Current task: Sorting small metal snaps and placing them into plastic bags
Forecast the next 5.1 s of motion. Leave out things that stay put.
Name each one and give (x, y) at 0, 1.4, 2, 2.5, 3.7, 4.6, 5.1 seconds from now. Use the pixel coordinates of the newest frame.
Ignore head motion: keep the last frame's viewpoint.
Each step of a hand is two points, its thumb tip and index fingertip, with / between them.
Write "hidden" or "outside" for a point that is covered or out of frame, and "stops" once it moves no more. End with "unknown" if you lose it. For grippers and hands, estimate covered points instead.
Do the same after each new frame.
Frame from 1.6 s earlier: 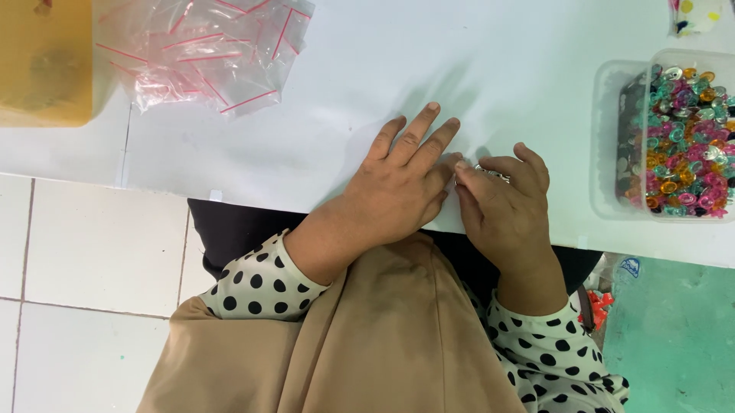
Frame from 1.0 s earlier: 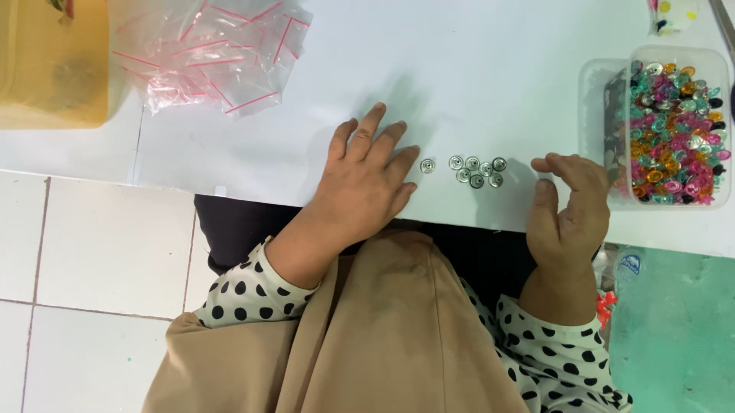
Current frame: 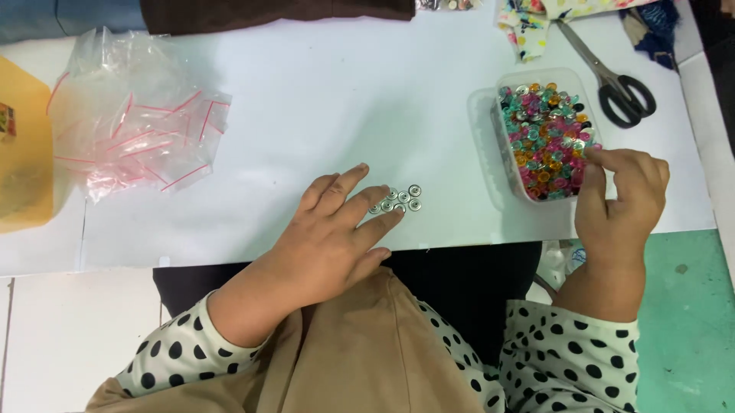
left hand: (384, 249)/(397, 214) (541, 87)/(542, 101) (335, 199)/(333, 207) (336, 207)/(330, 207) (353, 213)/(371, 181) (361, 217)/(376, 193) (364, 216)/(372, 202)
right hand: (596, 163)/(588, 154) (591, 141)/(586, 134) (425, 174)/(421, 174) (369, 174)/(361, 173) (410, 205)/(411, 176) (403, 209)/(405, 178) (410, 205)/(414, 183)

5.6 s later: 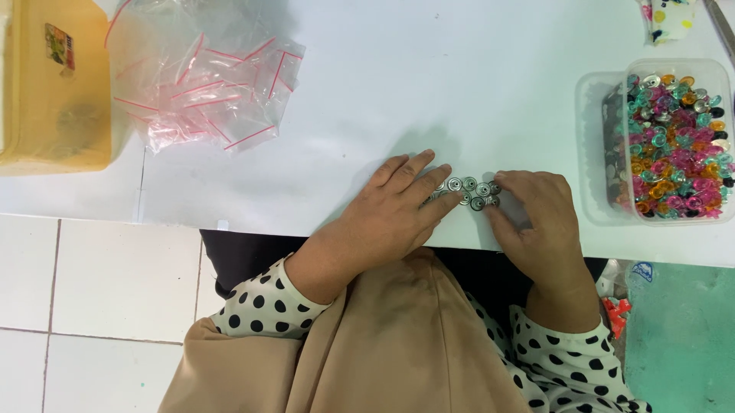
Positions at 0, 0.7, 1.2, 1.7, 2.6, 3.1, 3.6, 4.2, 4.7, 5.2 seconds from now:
small clear zip bag: hidden hidden (245, 125) (245, 125) (240, 133) (288, 198) (365, 164) (438, 51) (427, 60) (437, 74)
left hand: (441, 210)/(454, 196) (437, 209)/(450, 189) (430, 195)/(444, 175) (428, 199)/(439, 164) (269, 197)/(253, 170) (295, 258)/(284, 238) (340, 196)/(351, 162) (450, 65)/outside (442, 79)/outside (440, 87)/(460, 20)
right hand: (484, 201)/(495, 177) (485, 197)/(489, 175) (496, 203)/(508, 177) (499, 205)/(508, 180) (494, 199)/(495, 188) (299, 266)/(293, 236) (384, 160)/(383, 170) (467, 54)/(467, 45) (445, 77)/(448, 66) (454, 61)/(459, 45)

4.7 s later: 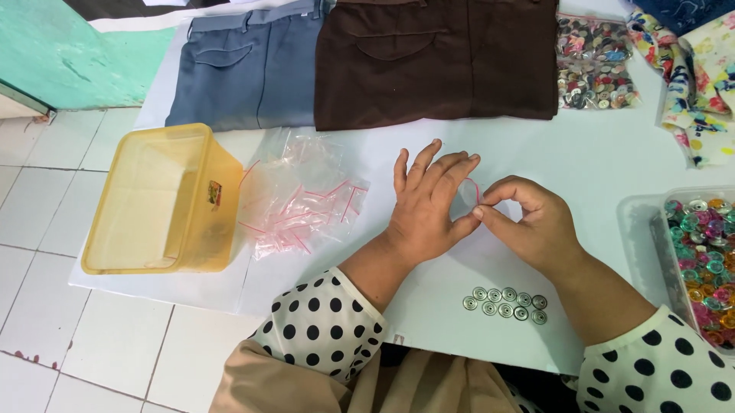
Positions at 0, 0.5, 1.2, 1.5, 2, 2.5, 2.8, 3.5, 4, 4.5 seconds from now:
small clear zip bag: (466, 195) (476, 205) (440, 181) (449, 189) (446, 181) (460, 198) (465, 202) (457, 194) (463, 198) (453, 197)
silver metal snap: (470, 303) (470, 303) (464, 304) (463, 255) hidden hidden hidden hidden hidden hidden
silver metal snap: (479, 294) (479, 294) (479, 294) (479, 294) (479, 294) (477, 295) (492, 227) hidden hidden hidden
silver metal snap: (494, 295) (494, 295) (494, 295) (494, 295) (494, 295) (494, 295) (494, 295) (494, 295) (486, 240) hidden
left hand: (480, 209)/(477, 159) (479, 215)/(488, 172) (462, 194)/(446, 146) (469, 205)/(459, 155) (467, 199)/(457, 149) (476, 217)/(476, 166) (481, 224)/(483, 172) (475, 212)/(470, 162) (481, 218)/(481, 171) (457, 195)/(466, 159)
right hand: (481, 210)/(483, 201) (488, 199)/(491, 187) (471, 299)/(489, 309) (471, 255)/(469, 255) (490, 247)/(495, 244) (481, 288)/(503, 296) (498, 232)/(503, 224) (503, 291)/(506, 294) (494, 246)/(494, 241) (487, 277)/(490, 260)

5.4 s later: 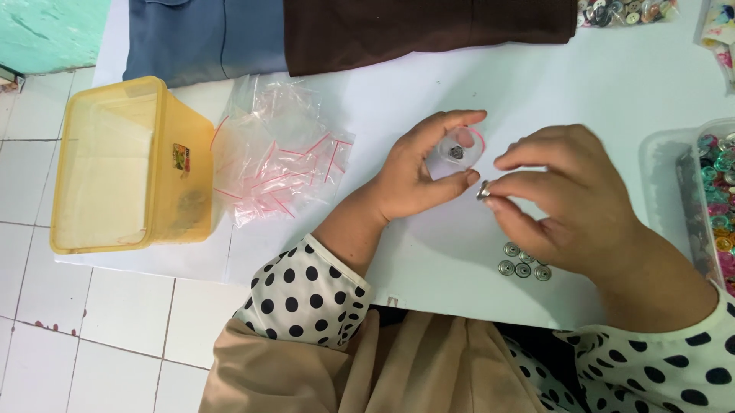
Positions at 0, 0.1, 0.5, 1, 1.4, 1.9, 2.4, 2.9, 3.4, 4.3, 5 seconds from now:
small clear zip bag: (457, 150) (466, 164) (440, 132) (446, 138) (470, 168) (445, 138) (450, 140) (450, 147) (440, 136) (470, 169) (456, 149)
silver metal snap: (482, 190) (490, 174) hidden hidden hidden hidden hidden hidden hidden hidden hidden
silver metal snap: (511, 249) (511, 249) (511, 249) (506, 247) (495, 169) hidden hidden hidden hidden hidden hidden
silver metal snap: (505, 267) (505, 267) (505, 267) (505, 267) (505, 267) (503, 266) (479, 232) hidden hidden hidden hidden
left hand: (474, 175)/(479, 119) (483, 191)/(495, 131) (462, 150)/(460, 100) (467, 158)/(467, 110) (489, 195)/(497, 137) (463, 164)/(462, 104) (469, 165)/(466, 109) (471, 172)/(469, 113) (461, 160)/(456, 102) (487, 195)/(498, 138) (474, 171)/(475, 114)
right hand: (491, 191)/(496, 189) (502, 169)/(503, 172) (514, 235)/(517, 232) (523, 240)/(540, 251) (507, 167)/(509, 165) (512, 279)/(519, 267) (485, 229)/(501, 237) (494, 218)/(501, 201) (526, 268)/(538, 276) (502, 182)/(507, 171) (516, 260)/(509, 263)

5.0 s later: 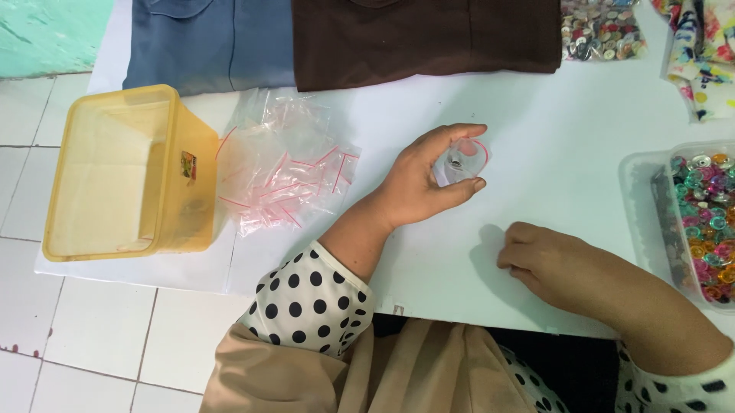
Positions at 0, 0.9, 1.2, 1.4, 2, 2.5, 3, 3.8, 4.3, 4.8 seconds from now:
small clear zip bag: (462, 162) (439, 138) (443, 145) (453, 158) (414, 125) (421, 124) (423, 79) (391, 78) (428, 91) (469, 112)
silver metal snap: hidden hidden (453, 141) (493, 131) hidden hidden hidden hidden hidden hidden
silver metal snap: (539, 274) (539, 274) (539, 274) (539, 274) (539, 274) (539, 274) (539, 274) (427, 217) (518, 118) hidden
left hand: (478, 182)/(480, 130) (458, 154)/(453, 107) (459, 162)/(453, 116) (470, 179)/(469, 128) (435, 137)/(425, 91) (442, 142)/(434, 90) (454, 127)/(464, 12) (416, 113)/(411, 27) (443, 123)/(449, 59) (494, 140)/(494, 88)
right hand: (512, 267)/(505, 270) (454, 194)/(443, 196) (471, 174)/(463, 166) (509, 158)/(515, 154) (450, 186)/(441, 186) (477, 135)/(476, 135) (494, 141)/(480, 126) (439, 221)/(432, 215) (514, 118)/(518, 114) (485, 129)/(498, 89)

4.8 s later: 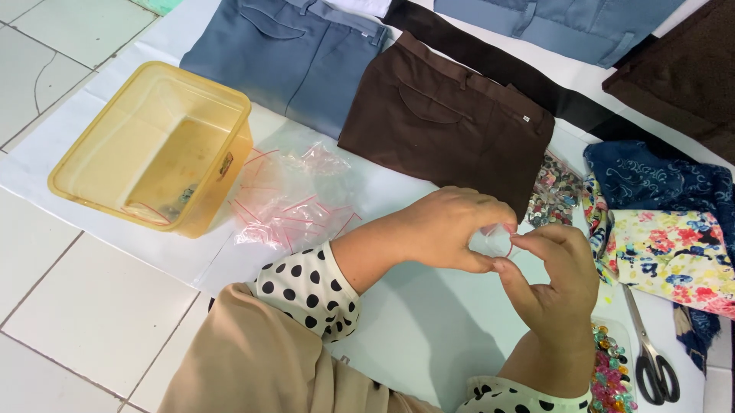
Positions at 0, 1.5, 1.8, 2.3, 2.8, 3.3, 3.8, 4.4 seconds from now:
small clear zip bag: (491, 241) (521, 221) (539, 210) (530, 199) (525, 204) (528, 199) (527, 205) (500, 226)
left hand: (499, 265)/(511, 234) (509, 214)/(514, 210) (513, 247)/(514, 226) (510, 234)/(517, 211) (511, 222)/(516, 211) (513, 238)/(526, 203) (507, 241)/(521, 214) (506, 203)/(508, 197)
right hand: (499, 257)/(516, 238) (497, 249)/(522, 219) (516, 249)/(558, 218) (527, 244)/(560, 214) (513, 245)/(549, 209) (525, 240)/(557, 207) (521, 238)/(559, 207) (503, 252)/(525, 211)

